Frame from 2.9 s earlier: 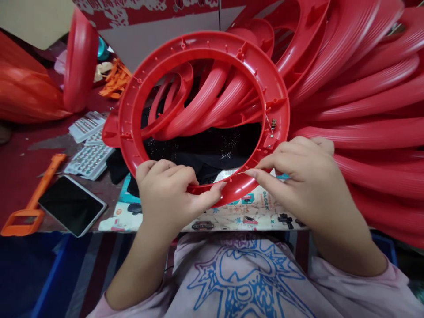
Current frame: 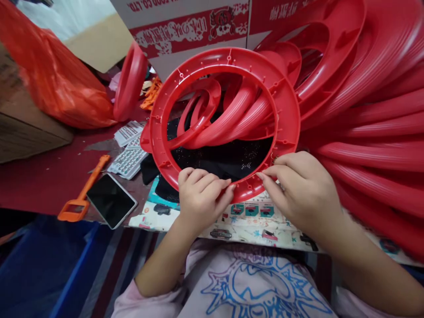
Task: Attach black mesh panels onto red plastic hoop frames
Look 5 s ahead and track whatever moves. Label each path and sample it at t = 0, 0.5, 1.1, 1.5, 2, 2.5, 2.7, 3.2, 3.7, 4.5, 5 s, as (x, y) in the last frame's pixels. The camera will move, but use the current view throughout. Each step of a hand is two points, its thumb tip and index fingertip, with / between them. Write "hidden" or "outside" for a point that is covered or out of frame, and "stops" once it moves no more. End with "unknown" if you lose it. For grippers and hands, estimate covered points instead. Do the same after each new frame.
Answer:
red plastic hoop frame: (224, 125) (224, 128) (227, 132) (226, 129) (225, 131) (225, 135) stops
left hand: (230, 184)/(228, 187) (237, 183)/(233, 186) (239, 187)/(237, 191) (242, 184)/(239, 187) (242, 185)/(238, 188) (245, 187)/(240, 190) (245, 187)/(240, 191) (243, 186)/(240, 190) (241, 187)/(238, 193) (242, 185)/(239, 190) (244, 185)/(240, 189)
right hand: (265, 172)/(266, 182) (261, 183)/(262, 190) (271, 172)/(276, 181) (268, 180)/(273, 186) (270, 175)/(272, 178) (264, 179)/(268, 183) (263, 178)/(267, 182) (266, 175)/(266, 180) (272, 178)/(269, 179) (267, 174)/(266, 178) (271, 175)/(273, 184)

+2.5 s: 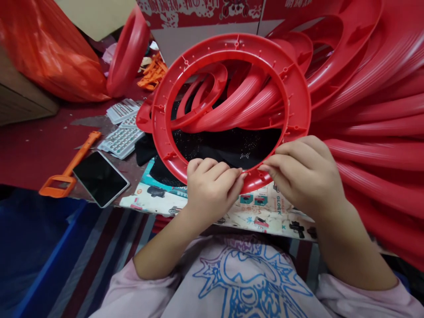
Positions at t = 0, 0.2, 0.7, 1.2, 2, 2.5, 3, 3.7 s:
red plastic hoop frame: (231, 115) (231, 115) (230, 117) (227, 118) (227, 117) (229, 115) (226, 115) (216, 153)
left hand: (243, 173)/(238, 176) (243, 173)/(238, 177) (242, 171)/(238, 176) (240, 172)/(235, 178) (241, 171)/(237, 175) (243, 170)/(238, 175) (243, 169)/(237, 174) (217, 207)/(221, 208)
right hand: (264, 165)/(267, 169) (263, 163)/(266, 168) (266, 161)/(266, 165) (271, 165)/(269, 165) (266, 161)/(266, 163) (271, 162)/(272, 170) (269, 159)/(270, 164) (283, 145)/(294, 121)

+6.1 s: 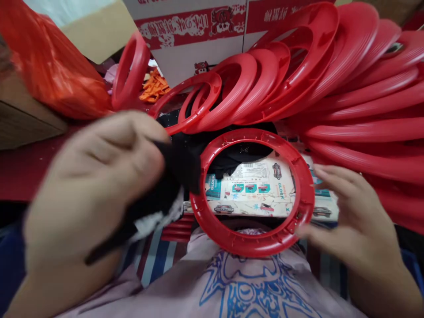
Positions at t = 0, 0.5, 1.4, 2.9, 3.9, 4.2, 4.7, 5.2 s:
red plastic hoop frame: (252, 192) (252, 192) (248, 182) (248, 190) stops
black mesh panel with white logo: (156, 199) (246, 217) (236, 174) (234, 177) (238, 176) stops
left hand: (193, 169)/(191, 170) (269, 254)/(230, 245) (232, 145)/(229, 154) (228, 148)/(223, 154) (233, 150)/(243, 142) (234, 152)/(243, 143) (235, 155)/(241, 144) (237, 162)/(248, 143)
right hand: (292, 228)/(310, 170) (278, 224)/(258, 228) (252, 153)/(235, 153) (249, 159)/(234, 153) (257, 146)/(246, 145) (256, 148)/(247, 149) (258, 149)/(249, 147) (268, 145)/(257, 146)

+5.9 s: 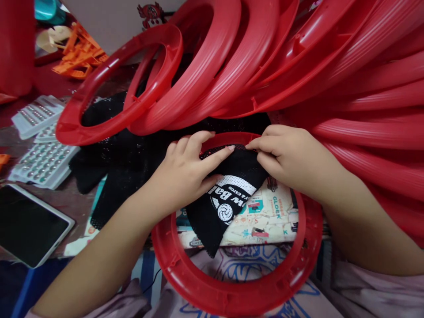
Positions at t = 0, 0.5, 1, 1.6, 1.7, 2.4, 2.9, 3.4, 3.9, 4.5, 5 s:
red plastic hoop frame: (237, 224) (239, 228) (237, 229) (234, 232) (237, 230) (235, 224) (234, 224) (234, 224) (235, 227) (243, 218) (254, 238)
left hand: (216, 172)/(232, 146) (219, 171)/(240, 145) (213, 164)/(232, 143) (235, 176)/(234, 149) (235, 176)/(232, 150) (226, 178)/(244, 149) (226, 177)/(243, 148) (225, 177)/(243, 146) (220, 161)/(234, 141) (197, 163)/(200, 133) (231, 157)/(239, 147)
right hand: (259, 150)/(247, 148) (257, 148)/(246, 146) (258, 152)/(246, 148) (258, 155)/(245, 155) (260, 154)/(247, 153) (263, 150)/(253, 150) (261, 151)/(250, 153) (261, 151)/(249, 149) (261, 157)/(251, 153) (251, 198)/(246, 194) (256, 180)/(255, 178)

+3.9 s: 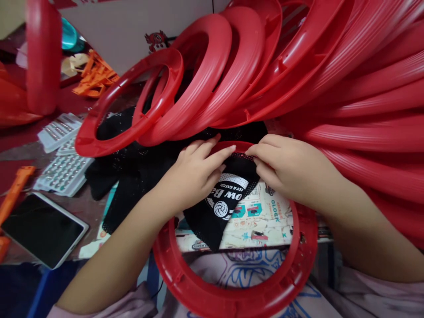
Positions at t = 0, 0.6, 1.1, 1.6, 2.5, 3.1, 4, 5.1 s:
red plastic hoop frame: (235, 230) (243, 222) (253, 240) (245, 235) stops
black mesh panel with white logo: (219, 198) (219, 197) (225, 207) (224, 200) stops
left hand: (219, 167)/(232, 148) (198, 170)/(200, 142) (229, 164)/(237, 154) (228, 162)/(227, 164) (228, 158)/(226, 161) (226, 158)/(226, 161) (233, 168)/(244, 163) (225, 168)/(244, 162)
right hand: (257, 162)/(248, 159) (250, 201)/(245, 198) (253, 184)/(252, 183) (263, 168)/(245, 168) (252, 165)/(239, 164) (249, 166)/(235, 161) (264, 159)/(248, 160) (264, 164)/(255, 168)

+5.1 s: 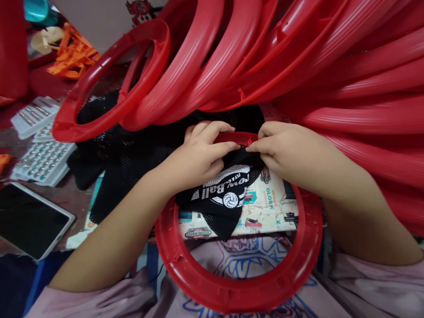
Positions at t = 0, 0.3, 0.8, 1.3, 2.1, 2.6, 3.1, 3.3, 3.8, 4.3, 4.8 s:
red plastic hoop frame: (238, 222) (239, 222) (241, 206) (232, 215) stops
black mesh panel with white logo: (219, 189) (219, 189) (219, 184) (209, 194) stops
left hand: (218, 155)/(238, 149) (221, 154)/(237, 148) (212, 143)/(219, 129) (201, 150)/(198, 135) (215, 145)/(211, 146) (214, 144)/(214, 150) (214, 138)/(215, 143) (214, 138)/(215, 144) (216, 138)/(217, 144) (218, 139)/(219, 145) (221, 143)/(229, 140)
right hand: (259, 151)/(250, 156) (260, 151)/(247, 155) (253, 169)/(259, 172) (250, 158)/(229, 152) (248, 151)/(222, 152) (244, 152)/(226, 150) (241, 147)/(223, 145) (243, 148)/(222, 144) (243, 148)/(224, 145) (243, 156)/(235, 150) (248, 148)/(235, 149)

